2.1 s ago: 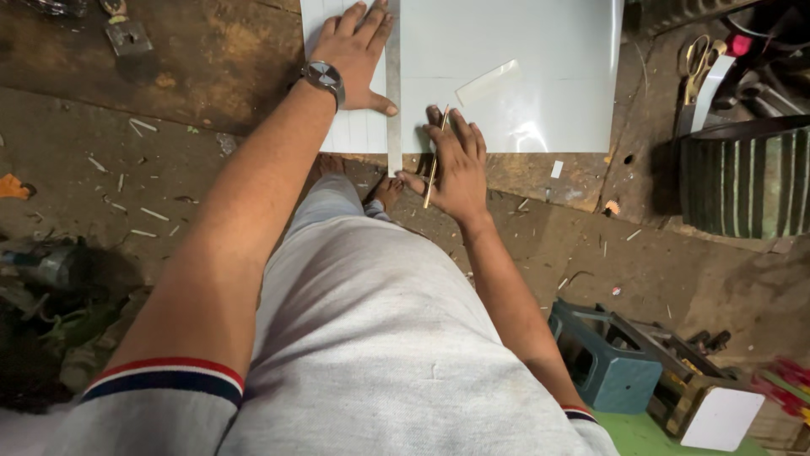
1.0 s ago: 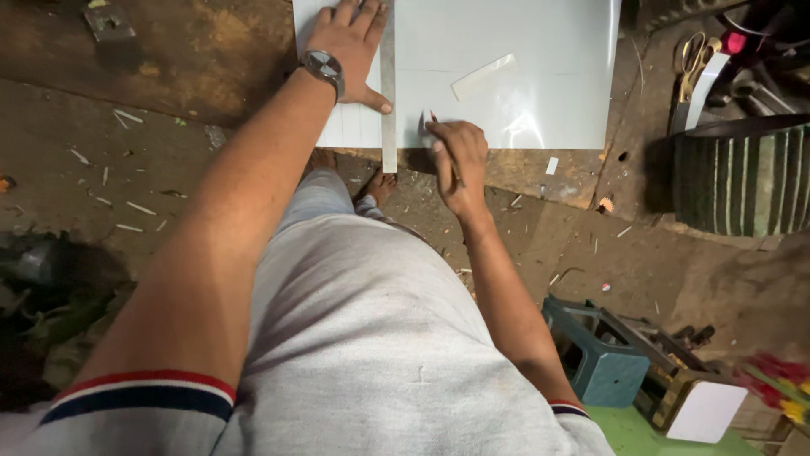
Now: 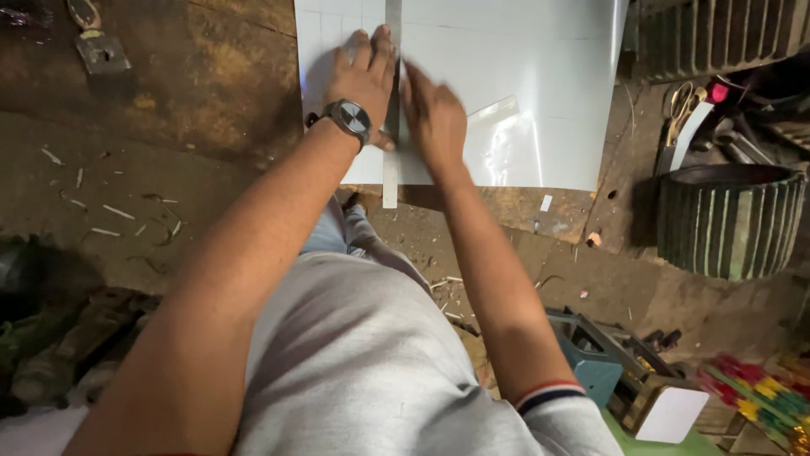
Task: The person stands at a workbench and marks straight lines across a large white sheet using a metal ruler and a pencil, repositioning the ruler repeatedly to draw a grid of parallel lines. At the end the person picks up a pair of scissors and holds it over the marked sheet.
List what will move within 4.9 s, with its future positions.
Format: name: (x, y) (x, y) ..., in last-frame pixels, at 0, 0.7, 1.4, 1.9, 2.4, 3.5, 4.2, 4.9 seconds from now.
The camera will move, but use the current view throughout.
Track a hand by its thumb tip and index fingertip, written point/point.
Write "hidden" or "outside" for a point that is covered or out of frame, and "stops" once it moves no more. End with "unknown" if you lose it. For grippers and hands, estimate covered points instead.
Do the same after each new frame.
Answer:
pencil: (415, 89) (497, 144) (451, 216) (439, 209) (442, 200) (455, 209) (434, 207) (463, 156)
small white rectangular strip: (490, 115) (489, 119) (405, 190) (406, 186) (419, 182) (406, 197) (405, 197) (403, 162)
left hand: (384, 146)/(387, 47) (380, 133)/(382, 36) (400, 183)/(409, 159) (402, 174)/(407, 142) (416, 177)/(414, 165) (399, 191)/(405, 168) (394, 193)/(403, 169) (402, 148)/(409, 119)
right hand: (406, 85)/(409, 63) (485, 134)/(490, 113) (435, 193)/(431, 184) (424, 197)/(425, 186) (417, 191)/(435, 178) (441, 198)/(443, 182) (420, 193)/(423, 182) (447, 136)/(445, 129)

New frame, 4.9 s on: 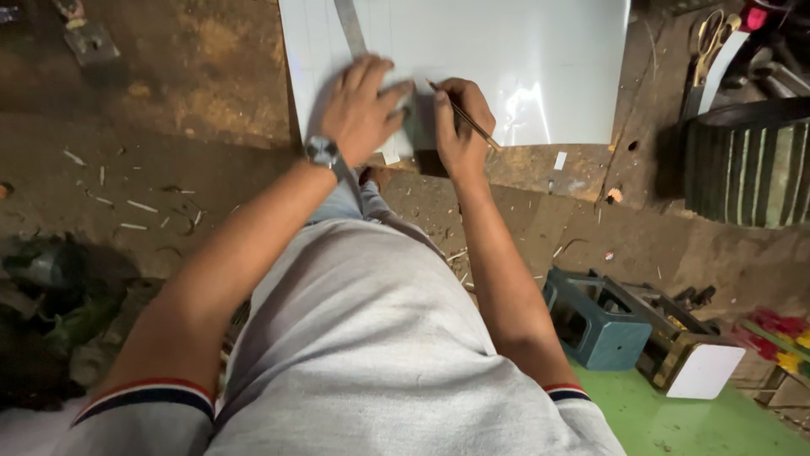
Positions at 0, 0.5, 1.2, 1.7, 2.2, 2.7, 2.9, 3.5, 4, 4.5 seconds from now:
metal ruler: (358, 53) (358, 53) (358, 53) (358, 53) (360, 31) (401, 63) stops
pencil: (464, 115) (469, 122) (467, 111) (448, 54) (471, 121) (449, 138) (441, 135) stops
small white rectangular strip: (400, 127) (402, 38) (403, 37) (410, 36) (491, 40) stops
left hand: (400, 113)/(405, 81) (397, 42)/(401, 7) (403, 45)/(407, 7) (401, 53)/(411, 11) (376, 71)/(357, 3) (397, 87)/(385, 5) (395, 83)/outside (396, 78)/outside (390, 90)/outside (390, 91)/outside
right hand: (445, 94)/(444, 87) (453, 98)/(451, 88) (451, 87)/(454, 75) (432, 26)/(433, 13) (456, 117)/(461, 88) (412, 153)/(442, 107) (400, 163)/(438, 106) stops

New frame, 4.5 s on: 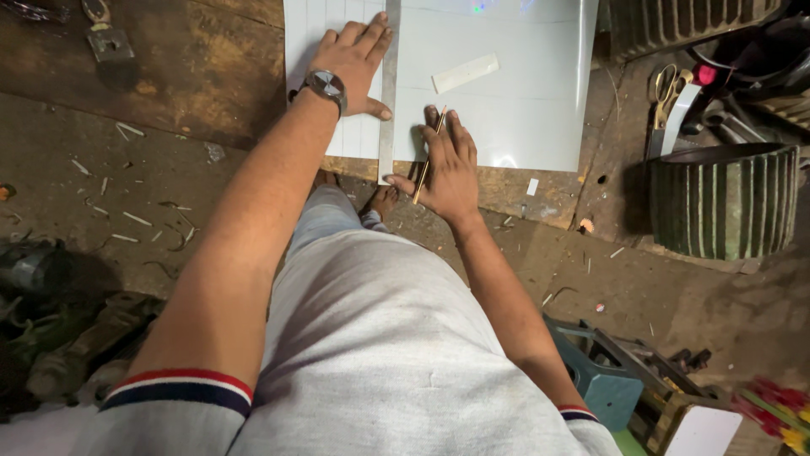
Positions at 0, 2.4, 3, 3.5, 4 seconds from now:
metal ruler: (390, 84) (379, 100) stops
pencil: (429, 155) hidden (452, 180) (446, 226) (463, 212)
small white rectangular strip: (466, 72) (466, 72) (431, 129) (401, 178) (402, 178)
left hand: (386, 119)/(386, 26) (393, 151)/(392, 65) (393, 136)/(385, 41) (402, 183)/(409, 158) (401, 187)/(405, 162)

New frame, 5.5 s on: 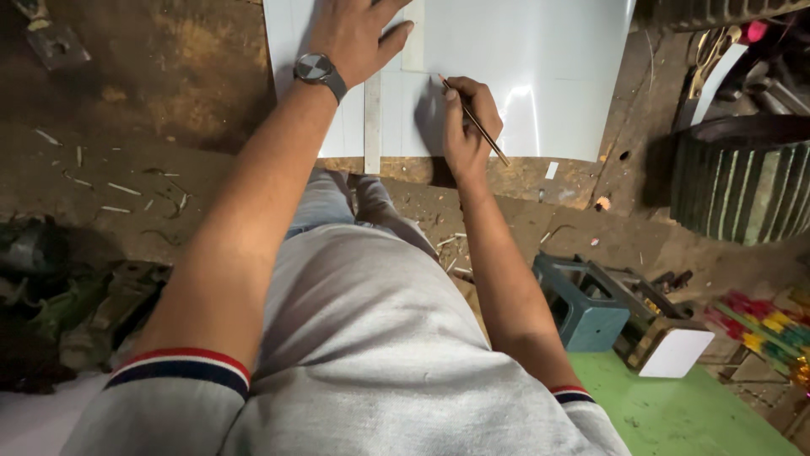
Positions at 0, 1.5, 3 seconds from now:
metal ruler: (373, 82) (373, 82) (419, 84)
pencil: (475, 120) (459, 114) (441, 144)
small white rectangular strip: (414, 35) (482, 36) (488, 41)
left hand: (401, 28)/outside (373, 58)/outside (400, 84)/outside
right hand: (455, 92)/(455, 85) (455, 89)/(466, 57) (400, 161)/(438, 104)

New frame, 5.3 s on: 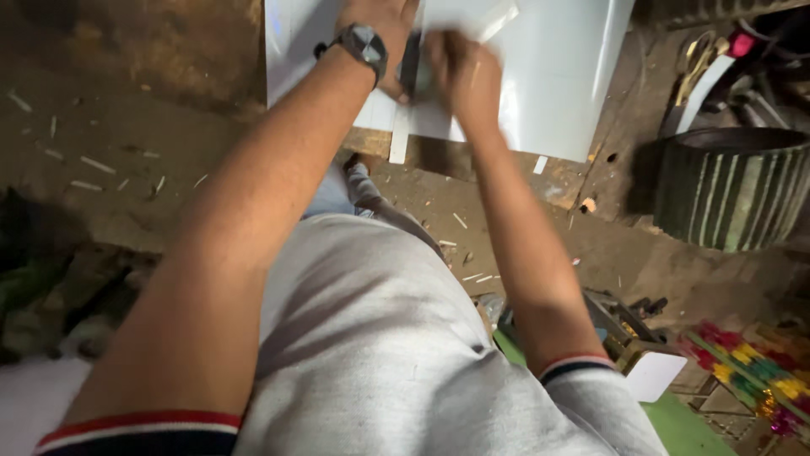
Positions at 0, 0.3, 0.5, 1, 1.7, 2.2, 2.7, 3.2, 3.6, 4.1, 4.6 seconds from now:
pencil: (458, 61) (486, 95) (471, 96) (424, 177) (458, 188) (445, 170) (445, 166) (483, 92) (478, 105) (470, 52) (474, 21)
small white rectangular strip: (494, 25) (494, 25) (484, 35) (403, 151) (407, 155) (409, 153) (409, 153) (431, 28) (432, 6) stops
left hand: (400, 100)/outside (400, 96)/outside (385, 87)/outside (395, 149)/(406, 116) (400, 154)/(403, 125) (400, 153)/(405, 124) (395, 154)/(404, 125) (422, 41)/outside (421, 23)/outside (423, 28)/outside (415, 21)/outside
right hand: (434, 53)/(437, 53) (477, 90)/(478, 69) (474, 78)/(476, 45) (411, 175)/(409, 156) (445, 170)/(451, 158) (430, 152)/(435, 140) (430, 148)/(432, 140) (469, 69)/(470, 56) (466, 80)/(467, 67) (461, 29)/(465, 14) (457, 11)/outside

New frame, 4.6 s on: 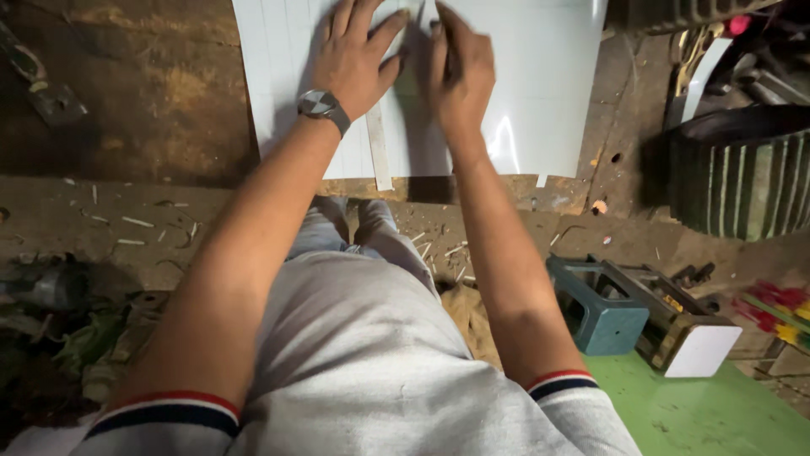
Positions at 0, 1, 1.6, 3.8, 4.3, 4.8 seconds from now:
metal ruler: (375, 114) (412, 96) (410, 90) (406, 107) stops
pencil: (451, 48) (443, 161) (442, 157) (462, 202) (456, 204) (451, 198)
small white rectangular strip: (409, 48) (484, 64) (484, 64) (484, 64) (431, 176) (423, 180)
left hand: (395, 54)/(400, 11) (403, 85)/(395, 3) (397, 95)/outside (409, 124)/(402, 21) (402, 105)/(407, 25) (418, 176)/(422, 143)
right hand: (432, 41)/(432, 18) (410, 176)/(434, 128) (408, 172)/(432, 126) (444, 177)/(441, 169) (453, 186)/(444, 162) (436, 196)/(434, 177)

